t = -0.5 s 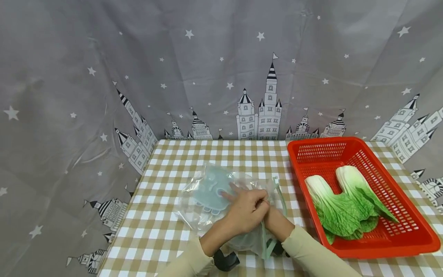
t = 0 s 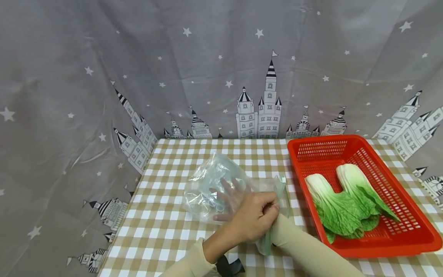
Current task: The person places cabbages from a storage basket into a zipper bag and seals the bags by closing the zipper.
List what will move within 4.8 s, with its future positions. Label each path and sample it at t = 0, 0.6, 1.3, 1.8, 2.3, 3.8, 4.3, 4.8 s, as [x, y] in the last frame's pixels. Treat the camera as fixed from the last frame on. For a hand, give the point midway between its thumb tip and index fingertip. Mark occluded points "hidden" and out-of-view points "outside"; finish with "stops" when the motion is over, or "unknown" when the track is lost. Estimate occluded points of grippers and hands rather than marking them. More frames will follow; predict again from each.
clear zipper bag: [230, 197] [229, 195] [236, 196] [235, 196] [235, 195] [220, 193] [210, 183] [210, 187]
napa cabbage with green leaves: [361, 191] [361, 191] [362, 193] [363, 188] [351, 146] [264, 206] [260, 190] [262, 187]
left hand: [262, 209] [241, 183] [242, 184] [242, 184] [242, 183] [250, 183] [241, 175] [234, 172]

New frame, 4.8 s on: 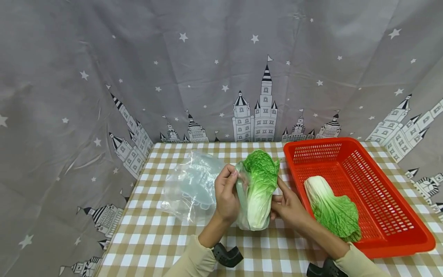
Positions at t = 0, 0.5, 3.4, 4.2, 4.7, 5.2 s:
clear zipper bag: [208, 191] [227, 196] [259, 166] [273, 178] stops
napa cabbage with green leaves: [260, 189] [261, 189] [242, 194] [245, 199] stops
napa cabbage with green leaves: [332, 208] [332, 208] [332, 208] [332, 208] [374, 87] [323, 116]
left hand: [231, 175] [226, 174] [210, 125] [252, 141] stops
right hand: [261, 187] [264, 196] unknown

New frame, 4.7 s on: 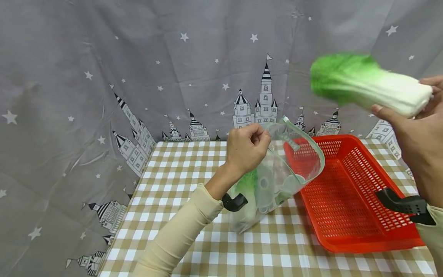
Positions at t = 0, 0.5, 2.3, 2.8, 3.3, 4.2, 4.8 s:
clear zipper bag: [273, 174] [271, 176] [278, 159] [261, 169] [253, 175] [256, 173] [257, 177]
napa cabbage with green leaves: [246, 194] [245, 194] [262, 187] [242, 192] [234, 189] [232, 195] [233, 202]
napa cabbage with green leaves: [368, 83] [319, 112] [282, 164] [266, 174] [256, 178] [261, 178] [267, 179]
left hand: [255, 139] [253, 138] [225, 124] [218, 138] [199, 116] [206, 120] [198, 131]
right hand: [373, 101] [304, 141] [316, 116] [284, 136] [283, 178] [305, 158] [316, 146]

